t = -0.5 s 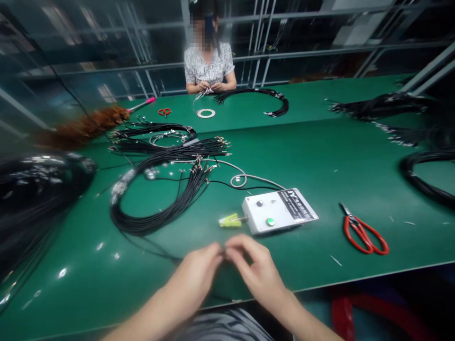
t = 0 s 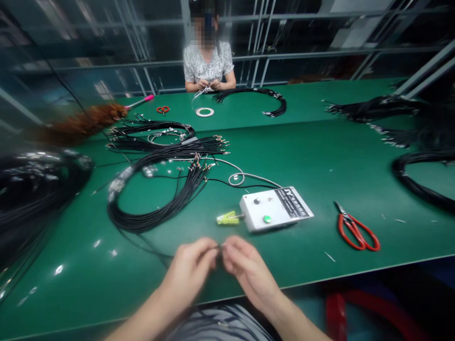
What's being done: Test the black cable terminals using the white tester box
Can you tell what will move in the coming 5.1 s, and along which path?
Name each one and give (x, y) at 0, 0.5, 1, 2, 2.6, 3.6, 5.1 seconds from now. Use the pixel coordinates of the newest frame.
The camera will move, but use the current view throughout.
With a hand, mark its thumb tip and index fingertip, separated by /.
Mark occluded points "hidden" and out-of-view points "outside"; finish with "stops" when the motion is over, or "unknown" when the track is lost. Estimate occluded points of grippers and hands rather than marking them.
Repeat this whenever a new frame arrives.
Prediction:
single black cable: (142, 248) (142, 248) (141, 251) (131, 254) (135, 249) (131, 258) hidden
left hand: (217, 250)/(219, 264) (217, 250)/(218, 266) (226, 244)/(230, 245) (210, 228)/(214, 235) (212, 218)/(216, 226) (209, 219)/(211, 225) (231, 276)/(239, 285)
right hand: (228, 243)/(227, 249) (226, 246)/(224, 250) (222, 244)/(220, 247) (229, 225)/(228, 215) (228, 218)/(233, 220) (273, 233)/(268, 234) (242, 264)/(239, 272)

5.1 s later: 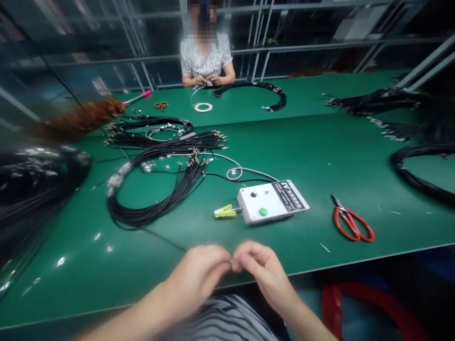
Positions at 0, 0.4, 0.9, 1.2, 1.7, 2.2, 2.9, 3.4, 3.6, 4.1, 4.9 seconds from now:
single black cable: (153, 234) (153, 236) (152, 235) (149, 238) (147, 240) (146, 241) (146, 240) (146, 240) (145, 241) (144, 245) (147, 240)
left hand: (227, 264)/(235, 273) (226, 251)/(232, 259) (225, 252)/(230, 260) (221, 248)/(223, 258) (219, 246)/(218, 252) (221, 243)/(217, 249) (216, 237)/(210, 234) (216, 228)/(214, 232) (215, 231)/(213, 234) (212, 231)/(212, 237) (211, 212)/(209, 216)
right hand: (236, 252)/(234, 261) (235, 249)/(232, 250) (233, 246)/(235, 254) (236, 240)/(230, 241) (223, 241)/(223, 244) (222, 238)/(221, 242) (212, 232)/(212, 236) (216, 233)/(216, 240) (220, 232)/(218, 239) (214, 234)/(217, 238) (227, 207)/(230, 213)

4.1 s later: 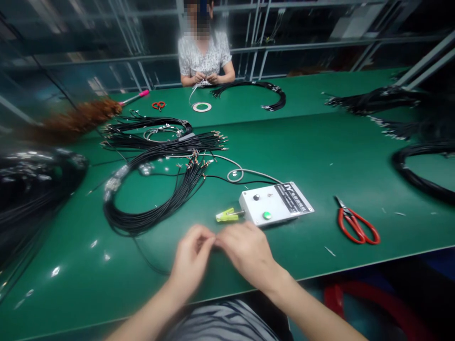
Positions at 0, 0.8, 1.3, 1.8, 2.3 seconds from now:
single black cable: (144, 254) (148, 248) (151, 245) (150, 247) (146, 253)
left hand: (215, 237)/(215, 243) (213, 216)/(211, 220) (216, 216)/(214, 220) (217, 216)/(214, 220) (212, 218)/(209, 222)
right hand: (217, 241)/(220, 244) (229, 211)/(232, 217) (230, 211)/(231, 216) (259, 214)/(251, 207) (277, 231)/(270, 231)

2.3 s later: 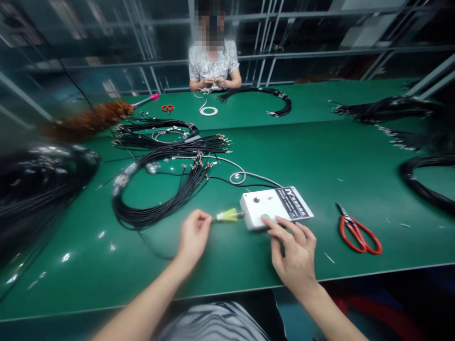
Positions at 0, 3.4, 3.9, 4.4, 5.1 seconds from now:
bundle of black cables: (119, 184) (115, 212) (136, 188) (120, 184) (131, 176)
left hand: (212, 217)/(210, 221) (143, 109)/(146, 116) (214, 248)/(201, 241) (168, 240)/(173, 232) (169, 257)/(165, 252)

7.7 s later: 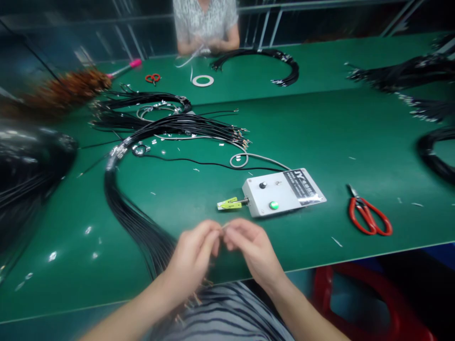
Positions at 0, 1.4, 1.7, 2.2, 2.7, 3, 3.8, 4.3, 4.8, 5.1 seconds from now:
left hand: (218, 232)/(224, 241) (210, 223)/(214, 229) (211, 208)/(213, 214) (214, 206)/(215, 211) (214, 205)/(216, 210) (214, 206)/(215, 210) (214, 218)/(215, 223) (211, 209)/(211, 216) (211, 206)/(211, 211) (212, 206)/(214, 212)
right hand: (226, 230)/(225, 233) (234, 217)/(232, 214) (232, 205)/(230, 199) (233, 201)/(234, 204) (237, 206)/(235, 200) (288, 223)/(287, 214) (222, 221)/(221, 220) (233, 207)/(228, 200) (236, 201)/(229, 199) (236, 200)/(230, 200)

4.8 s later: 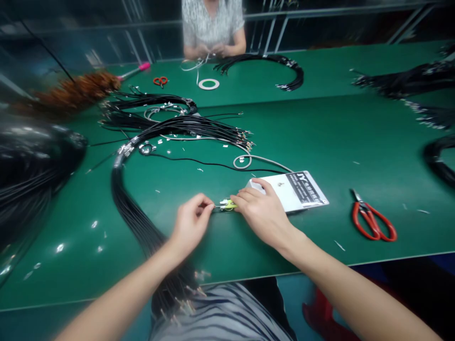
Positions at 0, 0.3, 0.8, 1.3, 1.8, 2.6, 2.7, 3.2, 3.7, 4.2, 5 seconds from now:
single black cable: (142, 212) (144, 211) (143, 210) (143, 214) (140, 212) (158, 185) stops
single black cable: hidden hidden hidden hidden hidden (141, 220) (139, 219) (141, 220) (151, 215) (146, 212) (150, 216)
left hand: (214, 205)/(214, 210) (215, 204)/(217, 210) (217, 204)/(218, 210) (217, 204)/(219, 210) (205, 187)/(203, 192) (169, 252)/(167, 260) (171, 249)/(169, 257) (190, 237)/(195, 241) (218, 229)/(221, 238) (214, 228)/(215, 236) (221, 224)/(221, 228)
right hand: (239, 201)/(232, 199) (239, 200)/(232, 200) (238, 203)/(231, 198) (288, 226)/(280, 225) (277, 232)/(272, 227) (265, 242)/(255, 238) (263, 245)/(254, 241) (227, 246)/(221, 241) (233, 222)/(228, 221) (228, 223)/(220, 227) (217, 228)/(218, 235)

